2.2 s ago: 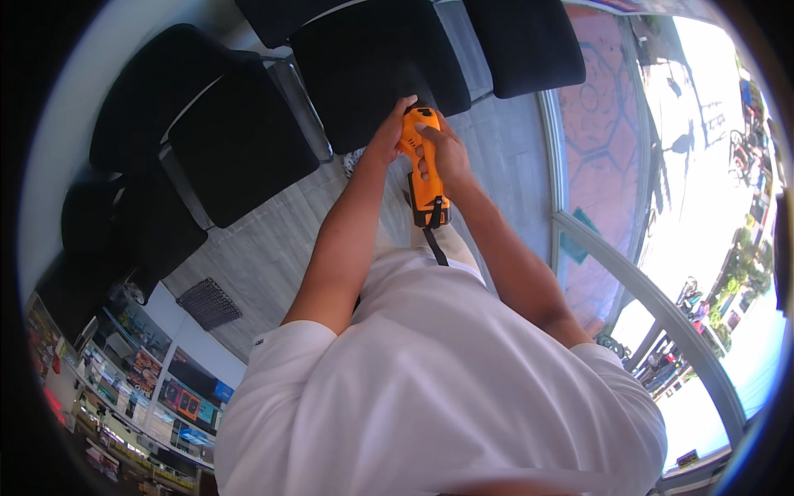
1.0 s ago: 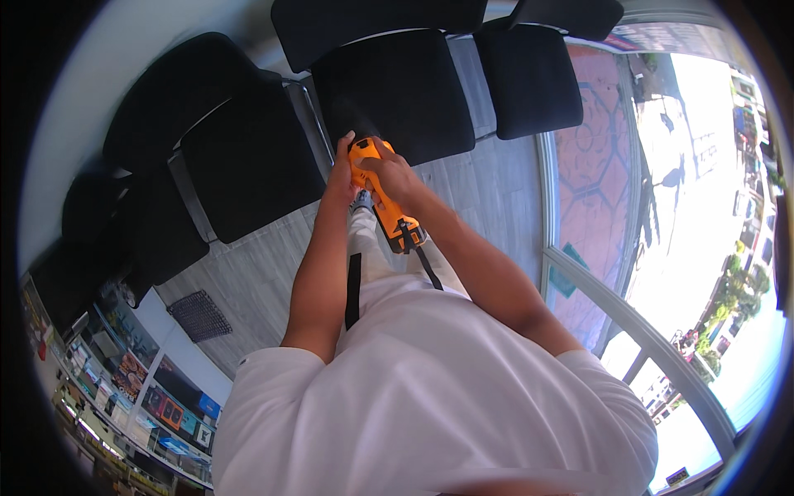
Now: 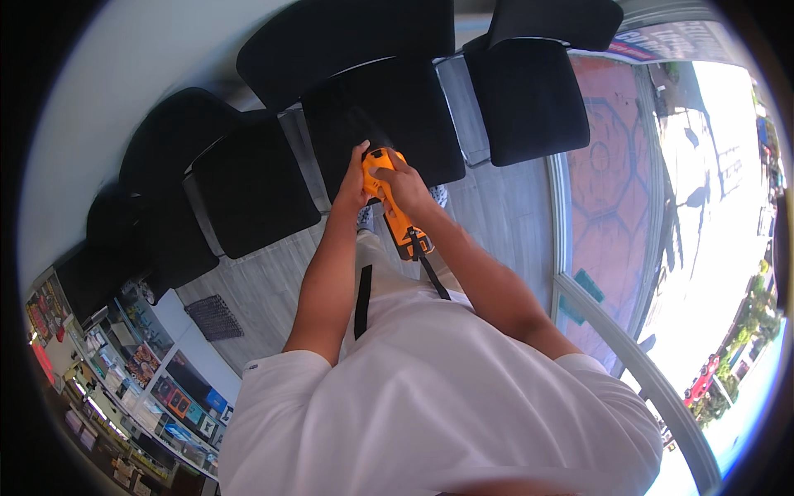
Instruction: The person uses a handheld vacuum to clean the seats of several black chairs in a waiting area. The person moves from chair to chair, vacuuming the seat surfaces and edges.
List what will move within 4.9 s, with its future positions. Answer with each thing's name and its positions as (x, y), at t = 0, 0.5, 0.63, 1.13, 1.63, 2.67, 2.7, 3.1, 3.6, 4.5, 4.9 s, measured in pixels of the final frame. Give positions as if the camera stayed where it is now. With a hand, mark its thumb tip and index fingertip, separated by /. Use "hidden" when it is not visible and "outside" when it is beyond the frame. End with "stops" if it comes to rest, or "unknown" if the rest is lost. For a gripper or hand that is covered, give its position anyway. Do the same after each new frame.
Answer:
orange and black handheld vacuum: (385, 177) (407, 167) (381, 173) (428, 153) (370, 173) (382, 220) (377, 221) (413, 230) (397, 244) (402, 240) (399, 250)
left hand: (361, 141)/(384, 153) (385, 130)/(407, 144) (359, 137)/(384, 149) (416, 112)/(437, 131) (349, 137)/(376, 150) (360, 182)/(383, 194) (354, 184)/(377, 195) (391, 189)/(412, 200) (371, 208)/(391, 212) (385, 203)/(404, 210) (381, 212)/(400, 218)
right hand: (374, 170)/(386, 152) (397, 161)/(410, 144) (369, 168)/(380, 147) (418, 136)/(431, 124) (353, 167)/(372, 145) (370, 220)/(384, 198) (363, 221)/(377, 199) (406, 228)/(416, 208) (383, 247)/(391, 217) (394, 245)/(405, 220) (384, 255)/(399, 228)

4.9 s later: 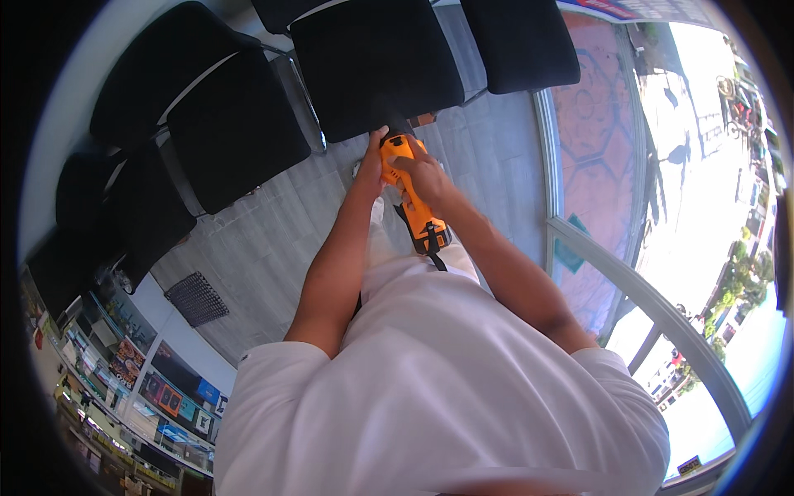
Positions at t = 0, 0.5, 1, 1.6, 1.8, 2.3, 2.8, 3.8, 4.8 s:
orange and black handheld vacuum: (406, 165) (452, 165) (394, 179) (396, 185) (411, 186) (429, 199) (455, 195) (468, 209) (435, 224)
left hand: (383, 127)/(401, 138) (439, 122)/(452, 140) (367, 140)/(387, 149) (368, 148)/(392, 156) (385, 145)/(409, 156) (407, 158)/(428, 169) (437, 157)/(453, 169) (451, 175)/(458, 185) (417, 207)/(420, 206)
right hand: (394, 162)/(405, 140) (448, 155)/(456, 141) (389, 172)/(397, 151) (389, 186)/(378, 183) (406, 182)/(408, 159) (424, 195)/(432, 174) (456, 195)/(462, 176) (472, 216)/(476, 195) (444, 250)/(449, 223)

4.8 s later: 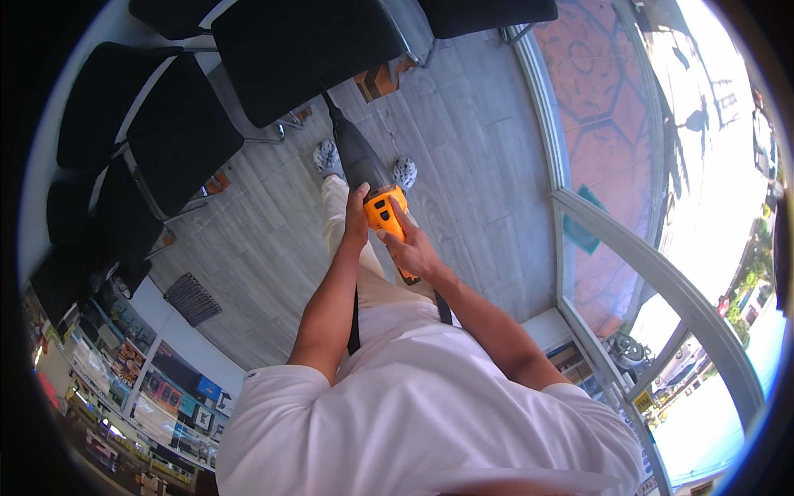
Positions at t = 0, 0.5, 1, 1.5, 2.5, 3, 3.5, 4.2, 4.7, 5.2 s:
orange and black handheld vacuum: (382, 202) (419, 189) (367, 213) (328, 228) (357, 195) (324, 199) (298, 203) (370, 135) (362, 142) (330, 134)
left hand: (364, 185)/(374, 184) (411, 162)/(408, 160) (355, 189)/(360, 185) (302, 218)/(324, 213) (335, 167)/(364, 175) (298, 174)/(331, 176) (269, 175)/(301, 176) (342, 98)/(370, 115) (338, 108)/(362, 122) (318, 91)/(343, 108)
right hand: (384, 233)/(395, 200) (420, 213)/(435, 188) (360, 238)/(381, 209) (331, 259)/(337, 222) (345, 223)/(367, 188) (302, 229)/(331, 196) (273, 224)/(298, 187) (357, 116)/(373, 105) (348, 125)/(365, 114) (301, 110)/(337, 101)

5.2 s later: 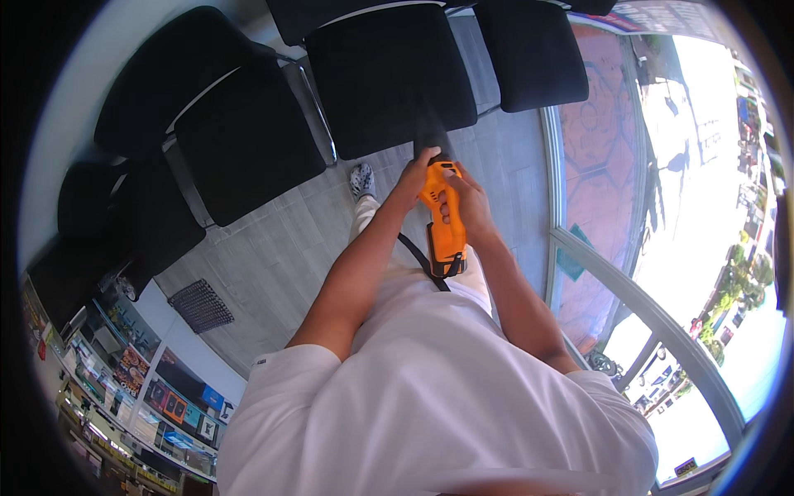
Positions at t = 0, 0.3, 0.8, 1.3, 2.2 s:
orange and black handheld vacuum: (442, 188) (405, 181) (439, 149) (477, 123) (392, 110)
left hand: (429, 147)/(441, 163) (393, 143)/(409, 156) (420, 114)/(433, 129) (451, 89)/(460, 107) (367, 74)/(382, 92)
right hand: (444, 173)/(452, 164) (402, 168)/(414, 156) (437, 132)/(438, 127) (489, 115)/(482, 103) (385, 90)/(395, 86)

